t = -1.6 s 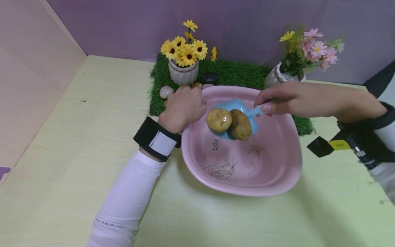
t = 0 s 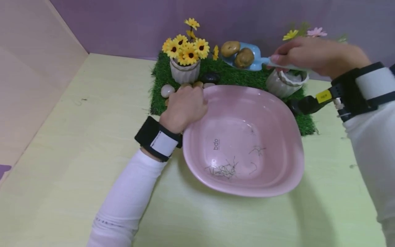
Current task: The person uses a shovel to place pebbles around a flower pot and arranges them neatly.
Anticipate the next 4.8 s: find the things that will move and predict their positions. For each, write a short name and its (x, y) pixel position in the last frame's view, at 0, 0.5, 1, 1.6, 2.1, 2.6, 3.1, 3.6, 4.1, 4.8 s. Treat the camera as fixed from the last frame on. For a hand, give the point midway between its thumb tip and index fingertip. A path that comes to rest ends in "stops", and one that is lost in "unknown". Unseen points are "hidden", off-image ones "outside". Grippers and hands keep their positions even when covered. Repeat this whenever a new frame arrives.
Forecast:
blue plastic shovel: (251, 58) (253, 54) (251, 66) (247, 78) (248, 79) (249, 80) (251, 81) (251, 80) (250, 81) (264, 62)
light tan pebble: (230, 49) (233, 43) (233, 56) (220, 72) (222, 83) stops
brown oval pebble: (244, 58) (243, 51) (241, 63) (235, 76) (235, 77) (234, 78) stops
right hand: (271, 58) (269, 57) (265, 74) (264, 77) unknown

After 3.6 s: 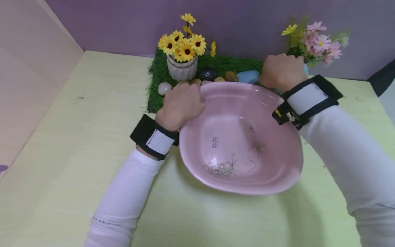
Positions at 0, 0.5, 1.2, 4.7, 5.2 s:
blue plastic shovel: (249, 77) (248, 77) (262, 57) hidden (336, 95)
right hand: (270, 77) (268, 76) (292, 59) unknown

